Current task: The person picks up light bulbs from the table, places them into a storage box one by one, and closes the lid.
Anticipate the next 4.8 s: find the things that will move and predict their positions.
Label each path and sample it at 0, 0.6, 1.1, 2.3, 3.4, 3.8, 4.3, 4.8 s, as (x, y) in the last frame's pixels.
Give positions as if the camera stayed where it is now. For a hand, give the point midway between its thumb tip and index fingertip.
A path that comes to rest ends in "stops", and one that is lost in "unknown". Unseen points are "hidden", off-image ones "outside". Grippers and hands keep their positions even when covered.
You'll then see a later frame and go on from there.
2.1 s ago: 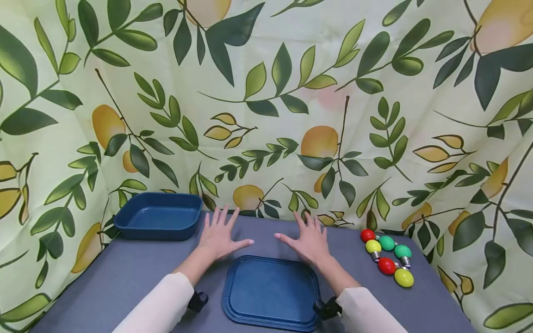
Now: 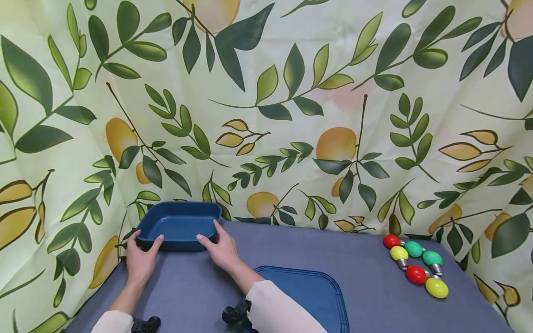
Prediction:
blue storage box: (179, 227) (195, 227) (208, 227) (247, 232) (289, 235) (299, 236) stops
left hand: (146, 235) (163, 233) (179, 232) (220, 235) (266, 238) (275, 237) (270, 246) (269, 243)
right hand: (207, 229) (225, 230) (240, 230) (281, 236) (328, 243) (336, 244) (333, 255) (334, 253)

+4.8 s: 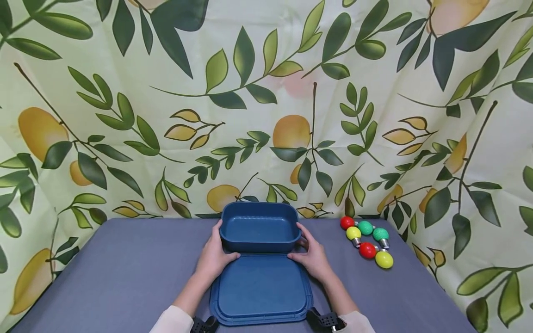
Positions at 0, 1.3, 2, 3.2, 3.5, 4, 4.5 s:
yellow light bulb: (354, 235) (354, 235) (354, 235) (344, 238) (342, 238) (339, 237) (330, 224)
left hand: (231, 238) (233, 224) stops
right hand: (295, 240) (316, 231) (350, 227) (345, 236) (343, 236) (342, 233) (333, 219)

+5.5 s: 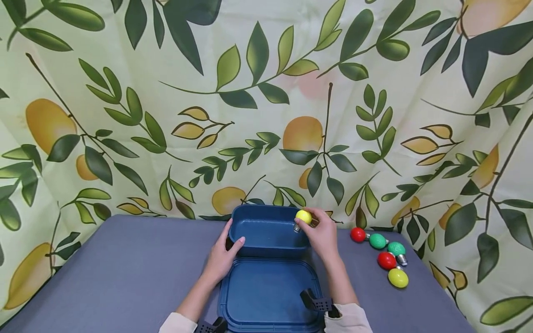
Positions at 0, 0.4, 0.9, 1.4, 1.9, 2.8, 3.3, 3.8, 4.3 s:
yellow light bulb: (302, 219) (292, 228) (290, 231) (288, 233) (288, 234) (288, 237) (288, 237) (287, 236) (284, 233)
right hand: (303, 216) (291, 225) (288, 230) (285, 232) (286, 235) (286, 238) (285, 238) (284, 239) (283, 234)

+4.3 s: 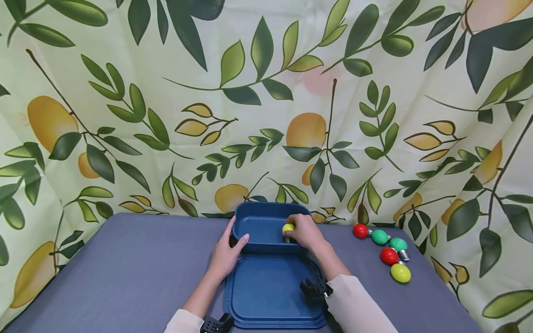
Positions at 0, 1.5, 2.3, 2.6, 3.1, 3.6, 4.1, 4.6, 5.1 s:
yellow light bulb: (401, 272) (401, 272) (401, 272) (401, 272) (403, 270) (397, 272) (391, 271) (385, 272) (384, 272)
right hand: (286, 231) (306, 230) (369, 252) (384, 252) (400, 259) (393, 265) (385, 266) (382, 271) (376, 268)

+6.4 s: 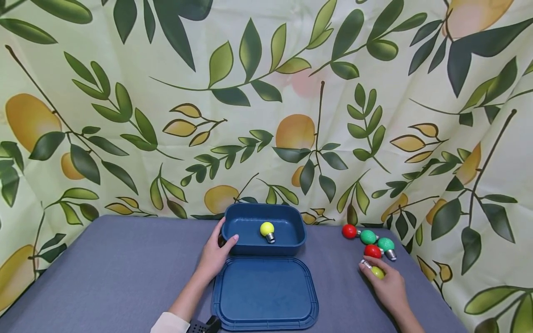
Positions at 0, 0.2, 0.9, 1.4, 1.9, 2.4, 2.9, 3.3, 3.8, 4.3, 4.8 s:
yellow light bulb: (376, 271) (376, 272) (376, 272) (376, 272) (376, 273) (366, 269) (353, 247) (326, 229) (304, 214) (300, 218) (294, 223)
right hand: (367, 265) (366, 265) (366, 266) (366, 266) (367, 264) (368, 255) (354, 234) (328, 218) (307, 203) (302, 206) (296, 213)

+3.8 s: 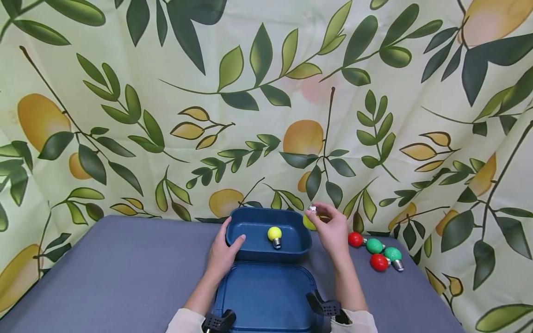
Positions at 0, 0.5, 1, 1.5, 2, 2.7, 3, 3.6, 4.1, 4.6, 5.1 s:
yellow light bulb: (311, 220) (306, 225) (300, 230) (297, 232) (300, 233) (300, 232) (300, 233) (294, 231) (291, 235) stops
right hand: (313, 209) (309, 212) (302, 219) (300, 224) (302, 224) (308, 227) (307, 227) (300, 226) (298, 229) stops

